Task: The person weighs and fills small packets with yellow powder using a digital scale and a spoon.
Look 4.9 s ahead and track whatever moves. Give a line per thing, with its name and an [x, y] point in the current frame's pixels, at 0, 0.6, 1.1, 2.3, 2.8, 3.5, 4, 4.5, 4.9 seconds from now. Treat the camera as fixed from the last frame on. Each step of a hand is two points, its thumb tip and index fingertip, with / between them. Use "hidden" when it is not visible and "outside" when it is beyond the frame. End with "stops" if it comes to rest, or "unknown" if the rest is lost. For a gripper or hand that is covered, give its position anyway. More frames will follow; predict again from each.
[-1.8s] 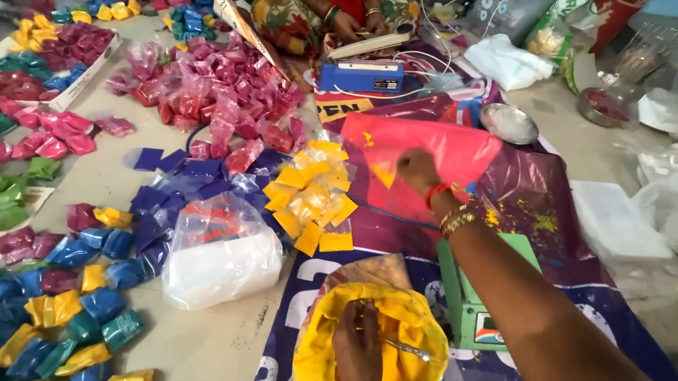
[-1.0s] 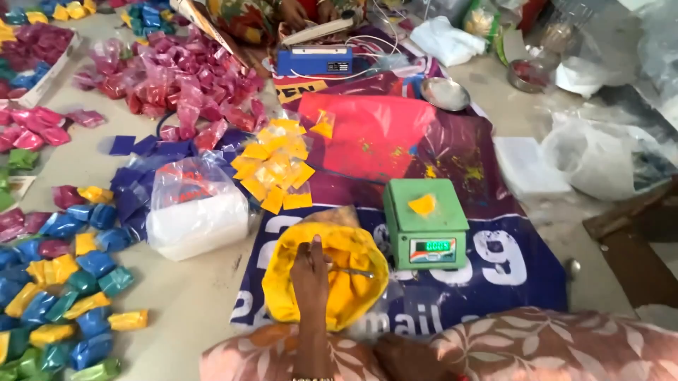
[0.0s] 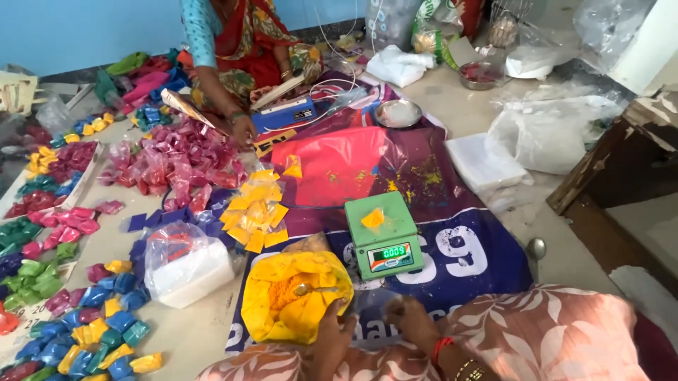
small clear plastic packet: [371, 307] [371, 312] [363, 318] [381, 320] [379, 308] [258, 304] stops
left hand: [353, 314]/[347, 302] [357, 313]/[358, 315] [370, 316]/[361, 324] [380, 328]/[368, 316] [388, 321]/[370, 290] [272, 294]/[258, 290] stops
right hand: [387, 317]/[390, 309] [389, 313]/[389, 308] [369, 332]/[371, 309] [395, 309]/[386, 304] [380, 300]/[380, 304] [339, 293]/[340, 289] [324, 289]/[322, 285] [338, 280]/[336, 277] [322, 286]/[320, 283]

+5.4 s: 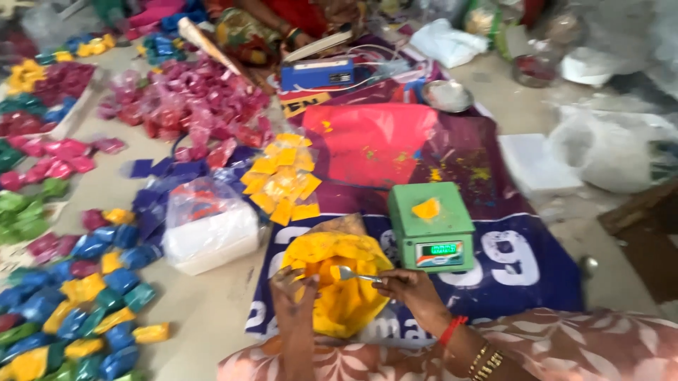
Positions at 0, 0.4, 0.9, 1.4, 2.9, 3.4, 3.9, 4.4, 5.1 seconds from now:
small clear plastic packet: [296, 288] [303, 288] [309, 289] [316, 287] [320, 288] [327, 286] [332, 285] [326, 285] [332, 289]
metal spoon: [356, 276] [456, 246] [453, 224] [464, 235] [361, 279] [360, 269] [348, 268] [364, 273] [370, 277]
left hand: [316, 279]/[294, 269] [323, 282]/[303, 268] [329, 285]/[307, 272] [337, 284]/[319, 270] [338, 287]/[306, 270] [345, 289]/[308, 266] [354, 295]/[323, 265] [352, 285]/[323, 263] [349, 285]/[341, 275]
right hand: [388, 278]/[381, 277] [491, 265]/[482, 259] [470, 241]/[467, 232] [498, 261]/[491, 254] [372, 277]/[362, 275] [379, 263]/[371, 260] [362, 279]/[355, 265] [368, 276]/[368, 263] [377, 276]/[376, 272]

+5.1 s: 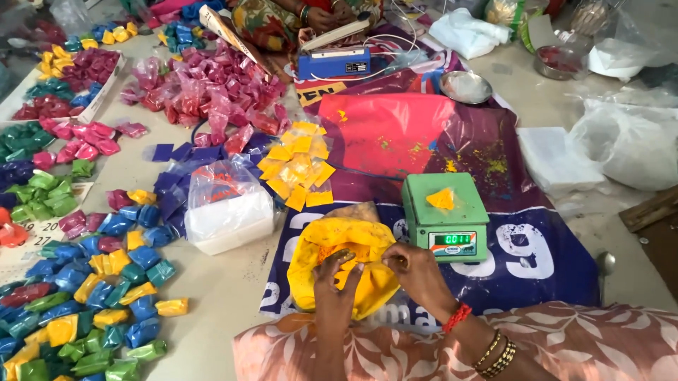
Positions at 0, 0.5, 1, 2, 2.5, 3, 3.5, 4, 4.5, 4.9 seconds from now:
small clear plastic packet: [342, 272] [343, 275] [351, 278] [373, 267] [329, 268] [330, 269] [336, 267] [339, 265] [344, 261] [324, 260]
metal spoon: [380, 261] [377, 265] [367, 267] [383, 265] [374, 266] [365, 270] [378, 241] [378, 241] [358, 248] [374, 255]
left hand: [359, 268]/[351, 259] [358, 268]/[356, 259] [352, 276]/[353, 267] [391, 291]/[372, 249] [351, 271]/[320, 253] [353, 274]/[320, 254] [353, 278]/[324, 251] [358, 276]/[327, 249] [364, 268]/[334, 240] [347, 262]/[305, 247]
right hand: [387, 262]/[386, 257] [385, 270]/[387, 261] [384, 293]/[359, 272] [378, 277]/[391, 284] [386, 267]/[384, 258] [377, 266]/[372, 264] [404, 236]/[397, 233] [399, 230]/[392, 229] [379, 262]/[363, 250] [391, 253]/[386, 245]

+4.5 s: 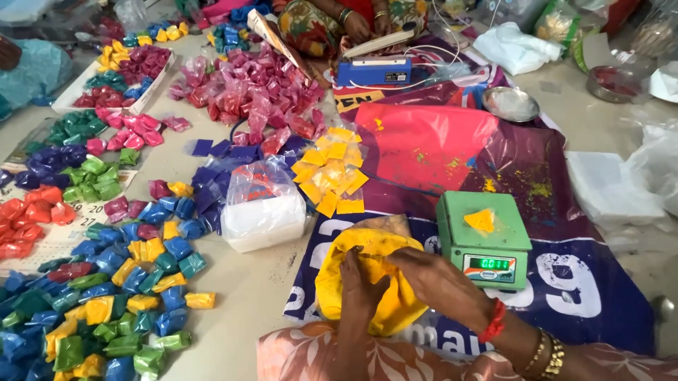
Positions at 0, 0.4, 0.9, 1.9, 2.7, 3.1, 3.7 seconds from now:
small clear plastic packet: [370, 269] [349, 266] [342, 266] [365, 266] [391, 281] [416, 313] [535, 219]
metal spoon: [382, 257] [398, 266] [390, 274] [392, 247] [401, 259] [385, 274] [385, 274]
left hand: [389, 278]/[361, 247] [371, 271]/[331, 251] [367, 271]/[323, 256] [383, 281]/[357, 251] [406, 300]/[380, 255] [434, 343]/[431, 291] [477, 242]/[488, 219]
right hand: [407, 275]/[392, 260] [417, 266]/[413, 257] [404, 270]/[396, 266] [416, 245]/[408, 238] [422, 276]/[412, 254] [449, 326]/[447, 319] [567, 227]/[565, 223]

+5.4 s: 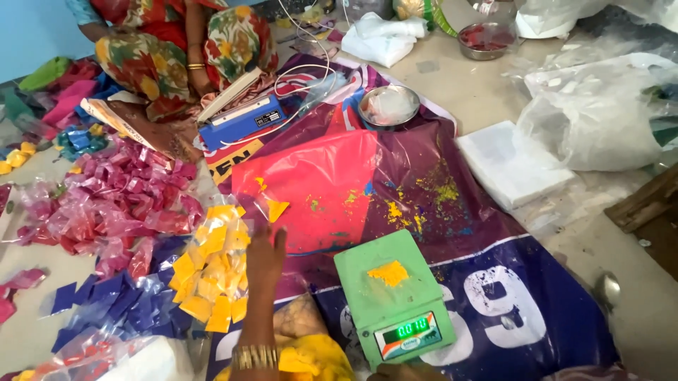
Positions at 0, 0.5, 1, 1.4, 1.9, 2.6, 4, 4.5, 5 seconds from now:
left hand: [283, 231]/[272, 232] outside outside outside outside outside outside outside outside

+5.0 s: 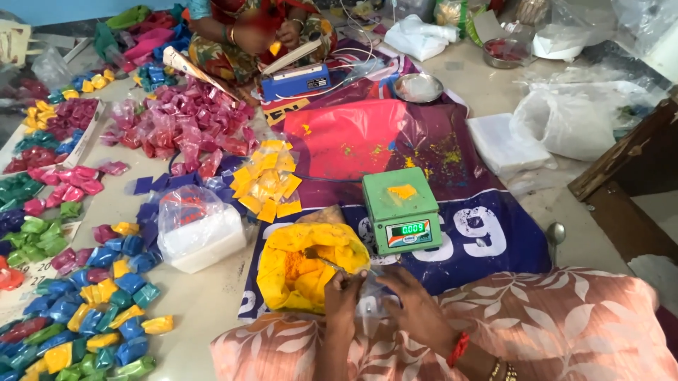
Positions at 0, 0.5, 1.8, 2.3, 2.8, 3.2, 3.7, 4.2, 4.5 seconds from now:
empty clear plastic packet: [370, 298] [378, 289] [377, 282] [387, 301] [378, 283] [383, 293] [388, 286] [380, 281] [345, 275]
left hand: [364, 274]/[357, 284] [370, 275]/[361, 292] [381, 284]/[377, 296] [381, 285]/[380, 291] [378, 289]/[379, 288] [381, 292]/[382, 290] [394, 296]/[378, 264] [396, 290]/[377, 260] [354, 267]/[329, 252]
right hand: [381, 302]/[378, 279] [384, 294]/[383, 276] [383, 293]/[378, 273] [390, 286]/[386, 281] [386, 292]/[380, 269] [393, 289]/[382, 280] [395, 274]/[393, 270] [383, 279]/[388, 279] [366, 253]/[363, 252]

